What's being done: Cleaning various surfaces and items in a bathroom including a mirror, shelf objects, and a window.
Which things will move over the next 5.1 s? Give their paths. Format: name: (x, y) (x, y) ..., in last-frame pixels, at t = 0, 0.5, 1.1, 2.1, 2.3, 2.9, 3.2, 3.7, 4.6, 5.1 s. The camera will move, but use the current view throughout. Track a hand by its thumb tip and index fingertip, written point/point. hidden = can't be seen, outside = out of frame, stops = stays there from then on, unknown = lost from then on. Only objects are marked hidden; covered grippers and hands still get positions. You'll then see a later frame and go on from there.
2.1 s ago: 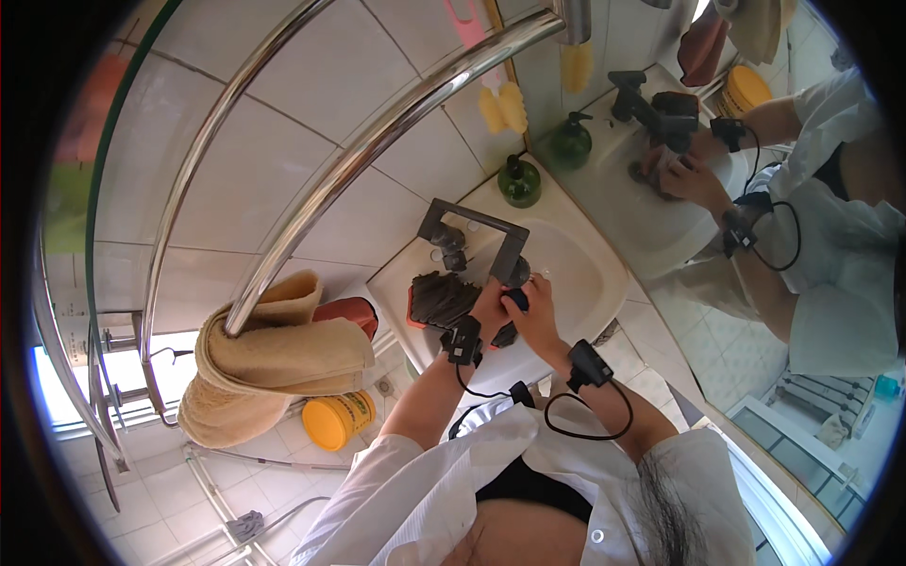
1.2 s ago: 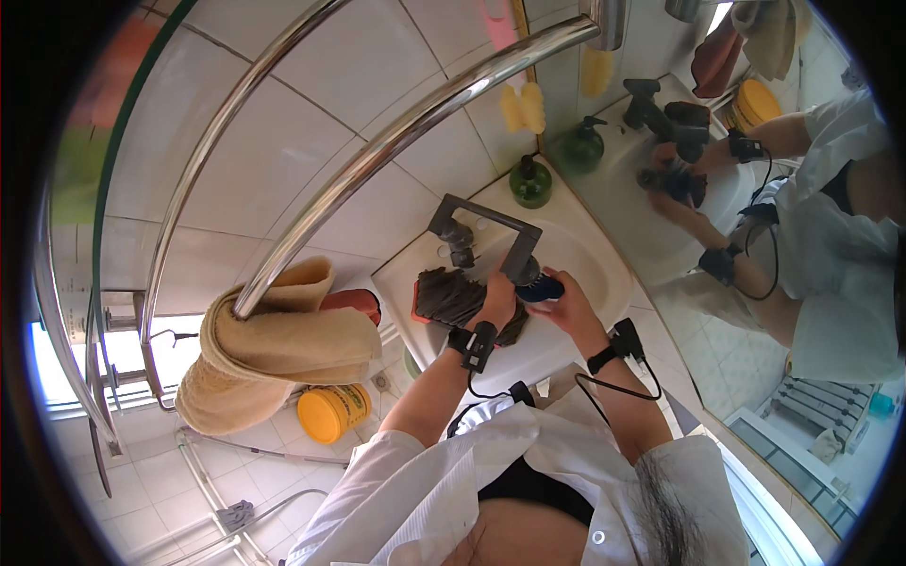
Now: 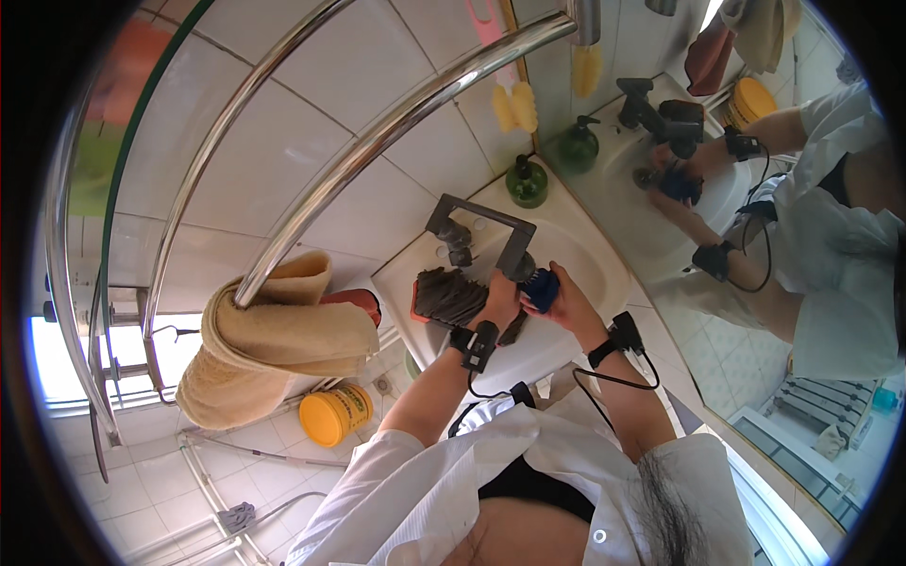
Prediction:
left hand: (524, 258)/(525, 256) (526, 268)/(534, 270) (511, 260)/(517, 259) (534, 277)/(536, 267) (520, 270)/(524, 262) (530, 260)/(534, 261) (530, 261)/(532, 263) (520, 269)/(528, 269) (521, 284)/(522, 278) (487, 266)/(490, 257)
right hand: (554, 267)/(541, 272) (528, 281)/(533, 269) (547, 276)/(538, 273) (564, 250)/(564, 253) (540, 269)/(534, 265) (529, 272)/(537, 259) (546, 250)/(542, 262) (534, 286)/(535, 276) (539, 264)/(547, 264) (536, 277)/(539, 258)

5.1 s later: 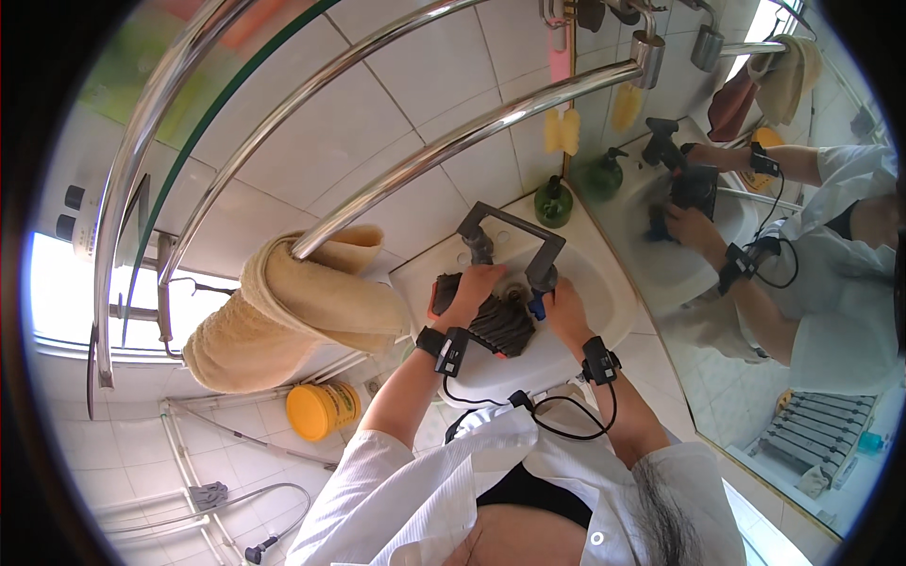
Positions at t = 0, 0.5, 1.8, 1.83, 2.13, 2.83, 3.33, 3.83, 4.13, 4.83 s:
dark blue cloth: (538, 304) (545, 302) (517, 325) (522, 326) (534, 322) (486, 324) (511, 334) (515, 345) (518, 351) (523, 364)
left hand: (498, 279)/(502, 271) (535, 321)/(535, 310) (525, 295)/(538, 293) (532, 297)/(543, 296) (544, 304)/(552, 304) (458, 285)/(486, 289) (523, 288)/(525, 295) (538, 291)/(538, 296) (526, 293)/(528, 297) (507, 346)/(511, 346)
right hand: (544, 293)/(549, 276) (567, 287)/(569, 275) (511, 318)/(504, 329) (512, 319)/(508, 330) (512, 329)/(515, 330) (483, 314)/(475, 332) (493, 330)/(502, 339) (513, 320)/(517, 325) (511, 328)/(520, 321) (535, 345)/(536, 329)

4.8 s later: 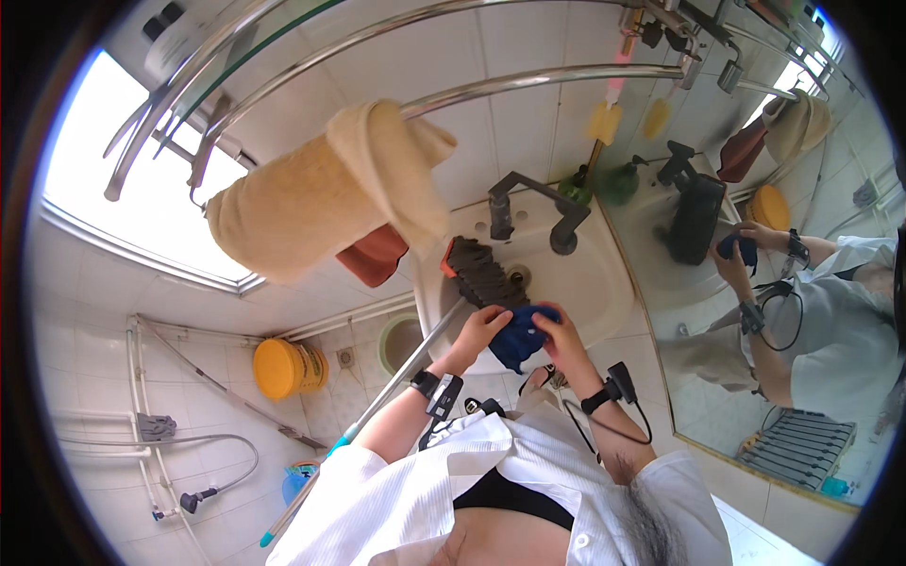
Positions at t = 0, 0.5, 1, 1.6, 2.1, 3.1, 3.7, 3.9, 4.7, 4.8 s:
dark blue cloth: (521, 335) (512, 350) (459, 335) (476, 342) (498, 335) (510, 323) (535, 93) (517, 106) (541, 170) (608, 174)
left hand: (509, 313)/(511, 316) (472, 371)/(474, 357) (449, 347)/(458, 344) (466, 344)/(465, 332) (437, 339)/(435, 313) (511, 340)/(520, 300) (361, 294)/(360, 273) (309, 240)/(328, 218) (279, 266)/(269, 249) (276, 270)/(274, 256)
right hand: (537, 317)/(538, 305) (549, 320)/(527, 322) (465, 354)/(466, 335) (494, 331)/(490, 320) (543, 324)/(556, 310) (538, 288)/(507, 278) (516, 105)/(521, 84) (483, 75)/(484, 75) (528, 164)/(524, 160) (580, 179)/(577, 173)

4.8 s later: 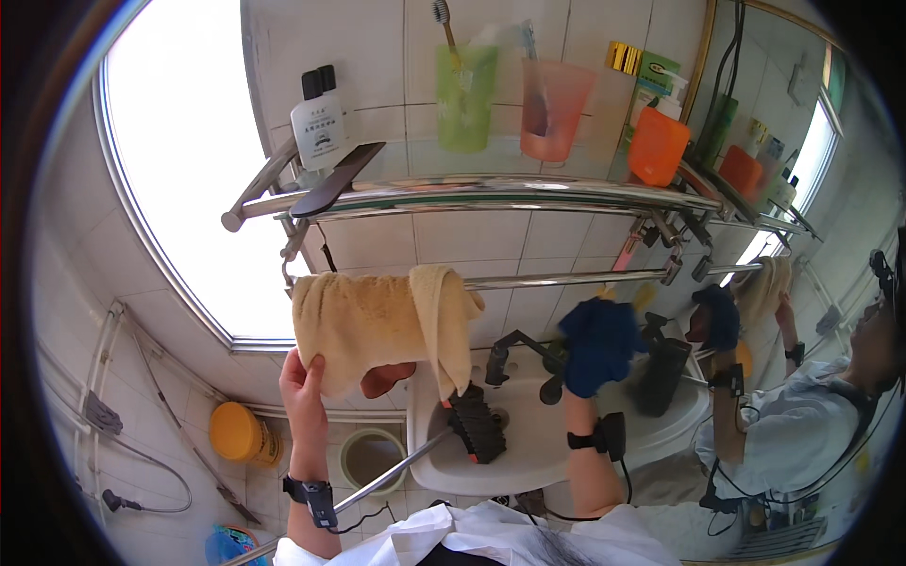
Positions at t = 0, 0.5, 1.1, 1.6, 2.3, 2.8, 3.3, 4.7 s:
dark blue cloth: (599, 342) (541, 242) (471, 235) (757, 200) (644, 339) (539, 450) (533, 380) (537, 429)
orange pump bottle: (658, 144) (658, 144) (658, 144) (658, 144) (642, 266) (488, 387) (511, 413) (487, 415)
left hand: (322, 355)/(320, 341) (329, 349)/(333, 336) (326, 361)/(330, 342) (310, 381)/(311, 359) (372, 420)/(385, 376) (467, 394)/(479, 363) (507, 427)/(497, 376) (481, 435)/(473, 396)
right hand: (576, 344)/(575, 339) (548, 221)/(544, 189) (502, 218)/(477, 188) (759, 153)/(776, 139) (662, 309)/(680, 236) (554, 417)/(550, 396) (538, 406)/(553, 360) (543, 418)/(538, 393)

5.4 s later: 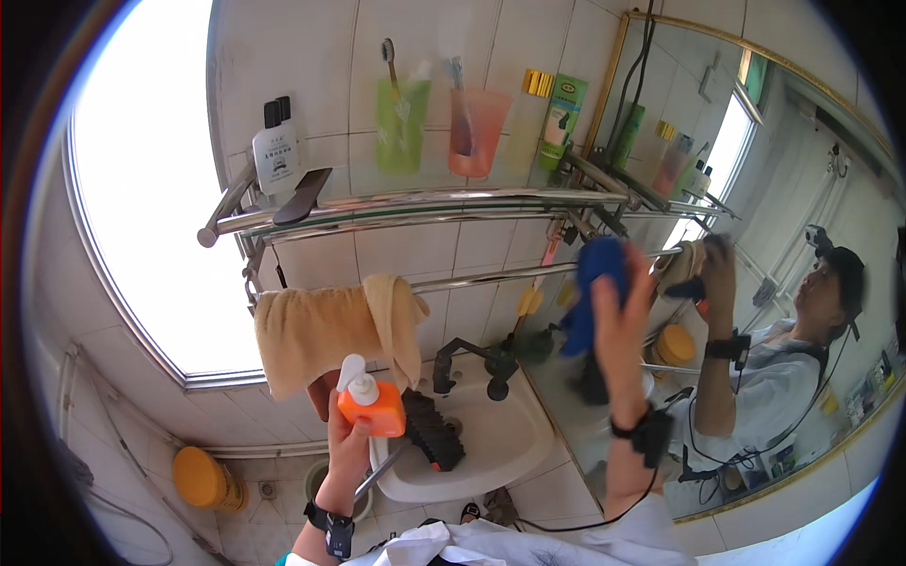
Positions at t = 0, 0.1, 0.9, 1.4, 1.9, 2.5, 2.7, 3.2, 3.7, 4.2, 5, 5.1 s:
dark blue cloth: (596, 290) (650, 199) (589, 173) (541, 173) (542, 172) (555, 190) (529, 176) (578, 212) (612, 281) (575, 301) (624, 176) (625, 174)
orange pump bottle: (371, 406) (365, 417) (360, 438) (357, 443) (370, 441) (382, 445) (382, 446) (378, 443) (397, 389) (488, 262) (576, 155) (569, 154)
left hand: (364, 418)/(354, 387) (359, 426)/(350, 396) (351, 446)/(346, 418) (347, 452)/(343, 427) (361, 450)/(355, 423) (370, 456)/(366, 429) (373, 456)/(368, 430) (368, 452)/(366, 424) (389, 401)/(386, 363) (436, 359)/(417, 304) (411, 412)/(409, 382) (410, 412)/(407, 382)
right hand: (594, 283)/(616, 252) (639, 193)/(658, 164) (582, 170)/(576, 157) (503, 149)/(520, 145) (540, 185)/(548, 176) (553, 191)/(539, 180) (542, 186)/(537, 177) (555, 179)/(563, 182) (584, 227)/(560, 201) (540, 247)/(539, 216) (583, 128)/(603, 134) (590, 126)/(614, 133)

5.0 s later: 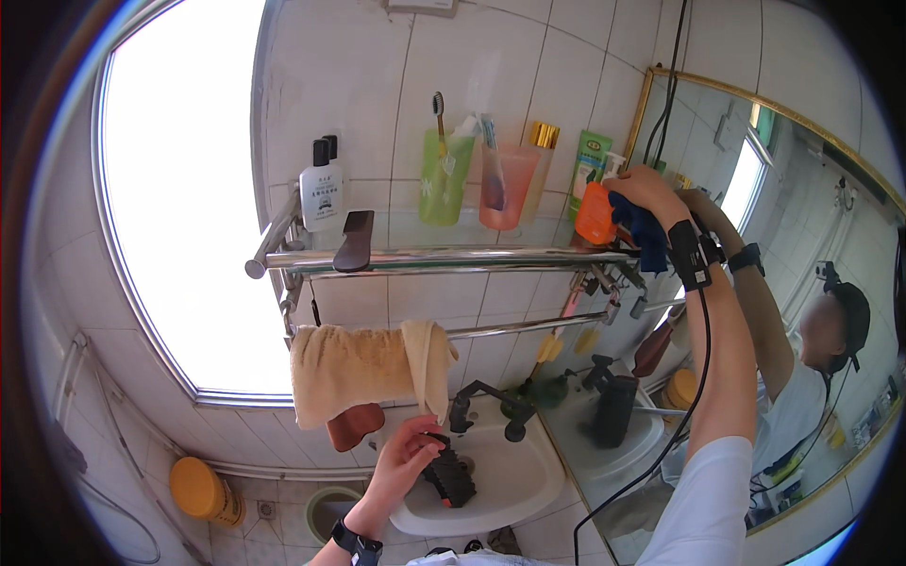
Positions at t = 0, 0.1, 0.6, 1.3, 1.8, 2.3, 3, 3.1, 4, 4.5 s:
dark blue cloth: (640, 231) (641, 229) (565, 202) (627, 287) (541, 362) (450, 386) (485, 413) (479, 419) (610, 283) (537, 229)
frosted bottle with gold cap: (537, 170) (537, 170) (538, 158) (575, 224) (433, 358) (438, 355) (465, 384) (450, 393) (352, 444) (339, 467)
left hand: (434, 449)/(432, 421) (433, 449)/(431, 421) (435, 457)/(436, 434) (435, 441)/(437, 389) (460, 417)/(441, 375) (448, 416)/(419, 361) (409, 419)/(414, 386) (407, 403)/(420, 367) (339, 441)/(356, 399) (327, 462)/(342, 429)
right hand: (603, 184)/(622, 190) (610, 184)/(631, 189) (537, 157)/(548, 151) (604, 213)/(596, 189) (541, 306)/(524, 286) (419, 389)/(441, 329) (454, 410)/(445, 370) (445, 426)/(435, 385) (615, 229)/(598, 213) (498, 218)/(501, 200)

